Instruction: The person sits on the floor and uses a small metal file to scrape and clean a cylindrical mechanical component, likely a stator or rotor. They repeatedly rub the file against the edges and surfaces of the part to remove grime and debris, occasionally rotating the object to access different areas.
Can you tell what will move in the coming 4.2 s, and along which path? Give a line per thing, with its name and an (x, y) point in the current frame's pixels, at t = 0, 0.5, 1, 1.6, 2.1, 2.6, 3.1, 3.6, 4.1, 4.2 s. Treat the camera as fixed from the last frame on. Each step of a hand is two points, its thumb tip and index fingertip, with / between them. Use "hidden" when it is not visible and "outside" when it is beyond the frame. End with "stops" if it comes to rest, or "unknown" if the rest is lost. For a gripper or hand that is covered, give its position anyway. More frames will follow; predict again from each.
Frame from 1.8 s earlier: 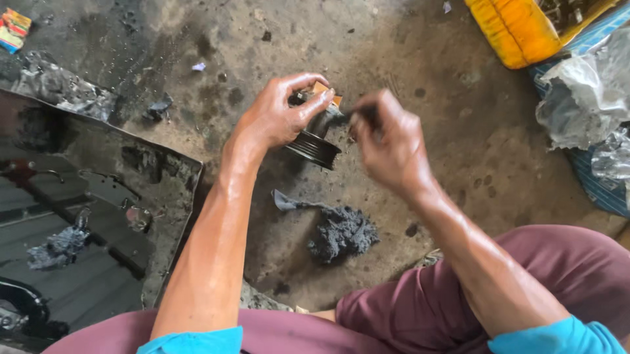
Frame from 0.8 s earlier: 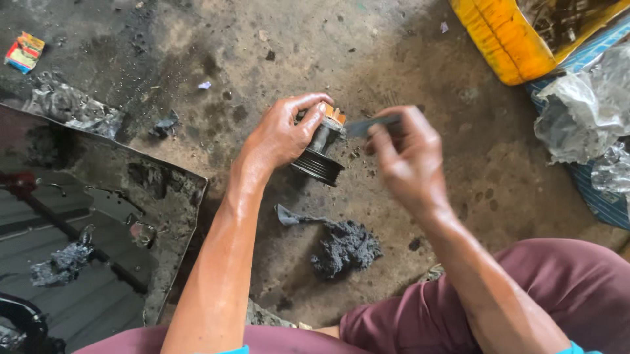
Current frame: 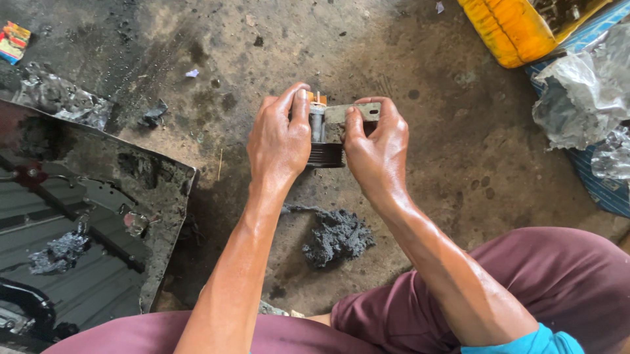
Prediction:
water pump with orange impeller and black pulley: (317, 131) (319, 132) (324, 132) (326, 136) (331, 134) (328, 134) (329, 135) (325, 141) (323, 136) (320, 137)
flat metal scraper blade: (354, 113) (376, 97) (364, 105) (379, 104) (372, 99) (366, 109) (349, 115) (369, 107) (344, 133) (338, 142)
left hand: (301, 93)/(303, 89) (342, 153)/(305, 88) (359, 151)/(305, 91) (366, 152)/(309, 92) (366, 155)/(313, 98) (364, 154)/(311, 99) (358, 161)/(317, 98) (326, 117)/(328, 103) (309, 116)/(324, 99) (308, 110)/(324, 96)
right hand: (351, 107)/(355, 106) (365, 95)/(377, 87) (355, 101)/(367, 98) (372, 103)/(380, 100) (364, 97)/(375, 94) (356, 104)/(372, 102) (342, 124)/(351, 112) (367, 113)/(376, 102) (347, 140)/(339, 125) (342, 152)/(334, 139)

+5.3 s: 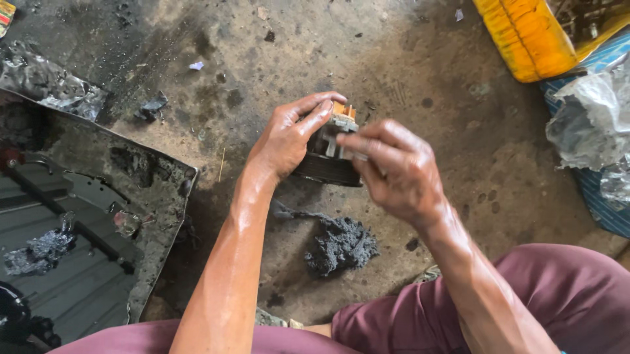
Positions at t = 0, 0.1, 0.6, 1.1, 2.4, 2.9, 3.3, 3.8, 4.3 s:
flat metal scraper blade: (356, 153) (354, 163) (345, 165) hidden (371, 144) (375, 146) (377, 148) (368, 154) (402, 116)
left hand: (328, 107)/(344, 105) (331, 107)/(344, 105) (333, 109)/(347, 105) (340, 114)/(350, 108) (342, 114)/(348, 109) (339, 110)/(349, 104) (330, 106)/(350, 110) (339, 116)/(349, 109) (342, 120)/(344, 104)
right hand: (352, 155)/(341, 139) (352, 170)/(342, 155) (347, 171)/(336, 157) (357, 160)/(345, 150) (371, 149)/(365, 138) (372, 169)/(358, 156) (370, 153)/(363, 140) (366, 157)/(357, 145) (417, 118)/(408, 118)

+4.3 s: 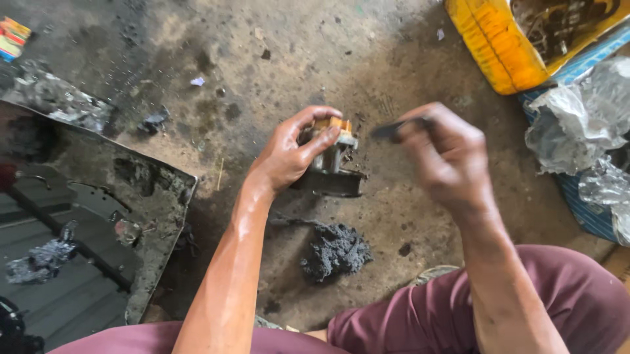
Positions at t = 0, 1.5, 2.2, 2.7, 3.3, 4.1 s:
water pump with orange impeller and black pulley: (332, 157) (315, 173) (312, 170) (308, 170) (317, 166) (322, 168)
flat metal scraper blade: (394, 129) (369, 166) (347, 144) (338, 152) (348, 168) (332, 160)
left hand: (339, 133)/(340, 119) (341, 184)/(312, 152) (342, 178)/(313, 146) (344, 177)/(310, 147) (344, 174)/(312, 142) (344, 180)/(324, 143)
right hand: (408, 130)/(400, 131) (371, 166)/(372, 156) (342, 141)/(338, 151) (334, 153)/(334, 158) (345, 184)/(348, 165) (335, 164)/(341, 158)

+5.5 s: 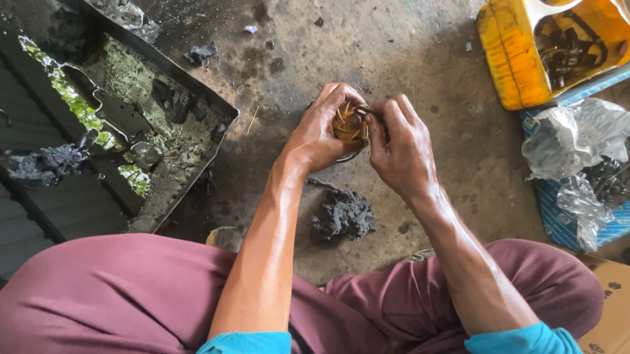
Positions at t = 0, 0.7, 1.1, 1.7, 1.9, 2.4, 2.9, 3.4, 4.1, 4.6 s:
flat metal scraper blade: (368, 111) (364, 116) (357, 111) (361, 114) (411, 118) (410, 132) (399, 111) (389, 112) (397, 120) (386, 109)
left hand: (365, 141)/(362, 106) (368, 122)/(355, 96) (365, 124)/(358, 96) (368, 130)/(356, 95) (378, 143)/(354, 92) (363, 156)/(352, 89) (358, 149)/(353, 97) (361, 146)/(337, 91) (358, 148)/(342, 93) (362, 150)/(349, 97)
right hand: (370, 118)/(375, 113) (362, 123)/(369, 121) (363, 123)/(367, 114) (362, 122)/(366, 119) (409, 119)/(418, 120) (415, 128)/(414, 124) (401, 105)/(404, 101) (383, 110)/(390, 110) (389, 118)/(399, 117) (376, 119)/(396, 84)

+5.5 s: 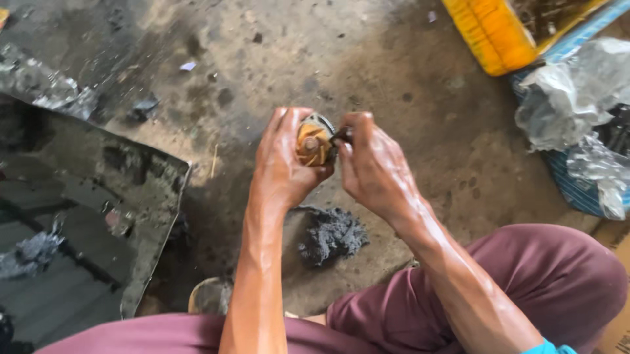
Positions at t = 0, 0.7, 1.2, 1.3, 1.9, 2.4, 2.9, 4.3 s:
flat metal scraper blade: (344, 134) (343, 134) (357, 126) (353, 124) (351, 130) (351, 137) stops
right hand: (338, 143)/(349, 121) (341, 145)/(348, 128) (349, 137)/(367, 111) (345, 136)/(361, 109) (343, 142)/(361, 116) (343, 147)/(362, 122) (342, 149)/(357, 122) (343, 151)/(361, 132)

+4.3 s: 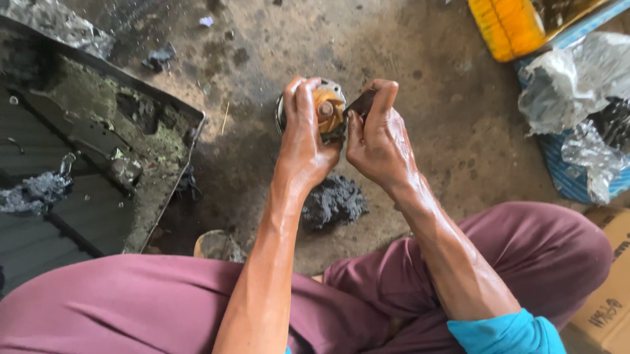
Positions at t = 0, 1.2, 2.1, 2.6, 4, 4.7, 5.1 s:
flat metal scraper blade: (360, 103) (362, 97) (366, 100) (363, 108) (369, 104) (379, 104) (381, 102)
left hand: (336, 136)/(317, 81) (335, 131)/(303, 75) (343, 134)/(308, 82) (340, 131)/(298, 74) (329, 137)/(295, 72) (333, 138)/(291, 67) (325, 135)/(342, 97)
right hand: (354, 114)/(373, 94) (353, 112)/(373, 82) (356, 109)/(376, 82) (352, 118)/(373, 88) (353, 110)/(378, 87) (367, 111)/(387, 92) (367, 109)/(383, 90)

